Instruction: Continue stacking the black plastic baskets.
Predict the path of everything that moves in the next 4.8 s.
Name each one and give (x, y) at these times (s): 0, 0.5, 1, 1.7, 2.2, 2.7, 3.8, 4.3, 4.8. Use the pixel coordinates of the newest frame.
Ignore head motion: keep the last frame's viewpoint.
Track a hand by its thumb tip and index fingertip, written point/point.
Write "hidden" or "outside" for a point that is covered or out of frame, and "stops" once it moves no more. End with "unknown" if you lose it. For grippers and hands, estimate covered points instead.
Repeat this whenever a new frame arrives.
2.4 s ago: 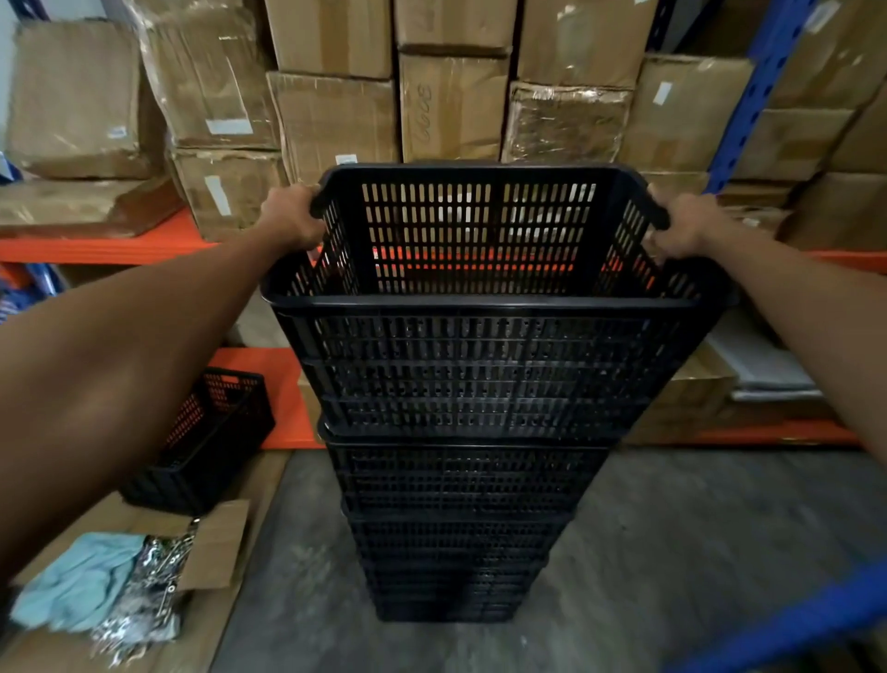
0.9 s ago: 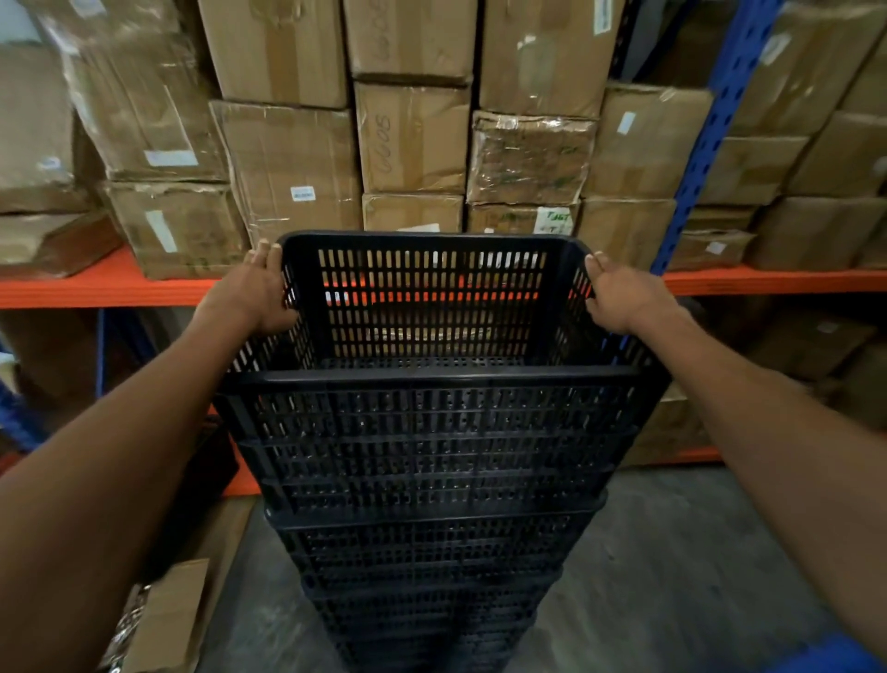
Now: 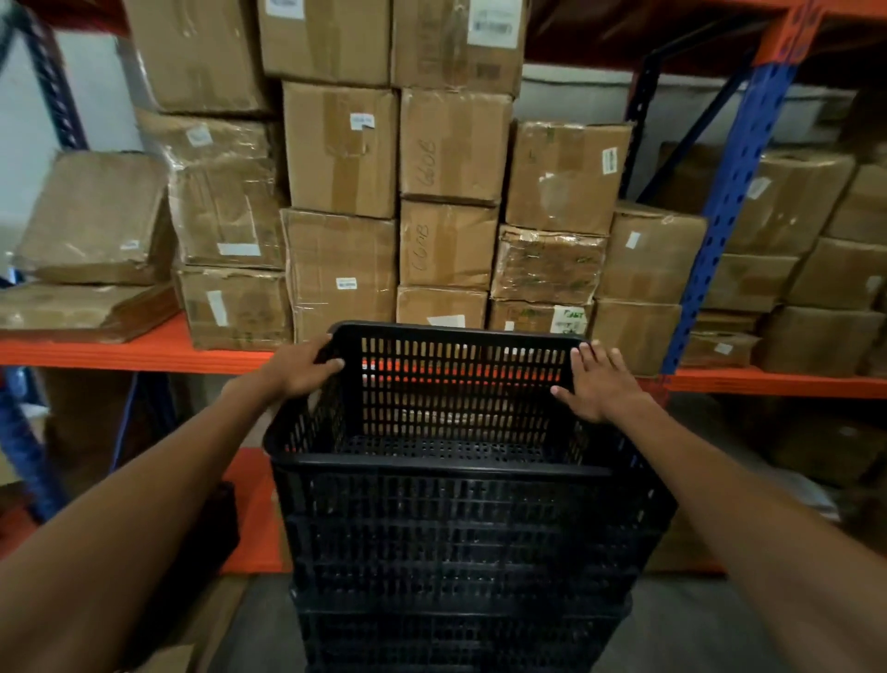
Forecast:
black plastic basket: (197, 552) (197, 552) (197, 552) (136, 547) (145, 559) outside (156, 110) (451, 167) (508, 263)
left hand: (339, 362)/(329, 339) (67, 381)/(68, 367) outside (68, 590)/(43, 615) (48, 622)/(40, 631) outside outside unknown
right hand: (552, 384)/(579, 347) (201, 260)/(228, 243) (47, 440)/(78, 426) (177, 500)/(184, 476) (187, 488)/(193, 488) (112, 465)/(110, 441) outside (734, 59)/(712, 26) (783, 168)/(774, 122)

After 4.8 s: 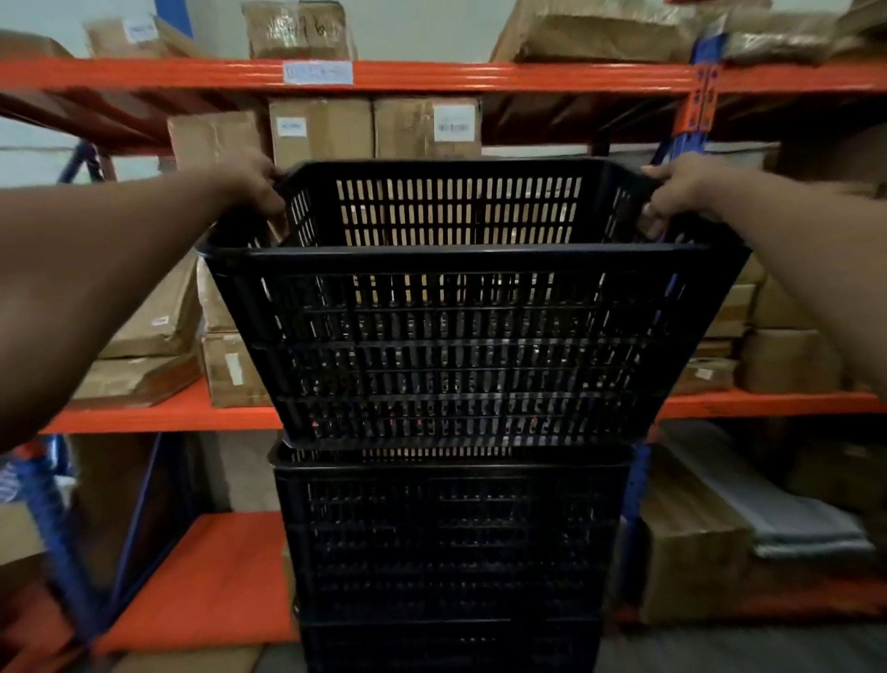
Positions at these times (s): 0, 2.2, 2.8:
black plastic basket: (468, 305) (467, 349) (458, 355)
left hand: (281, 239)/(289, 205) (311, 256)/(320, 241) (312, 279)/(312, 263)
right hand: (649, 217)/(642, 186) (599, 265)/(590, 253) (595, 253)/(594, 248)

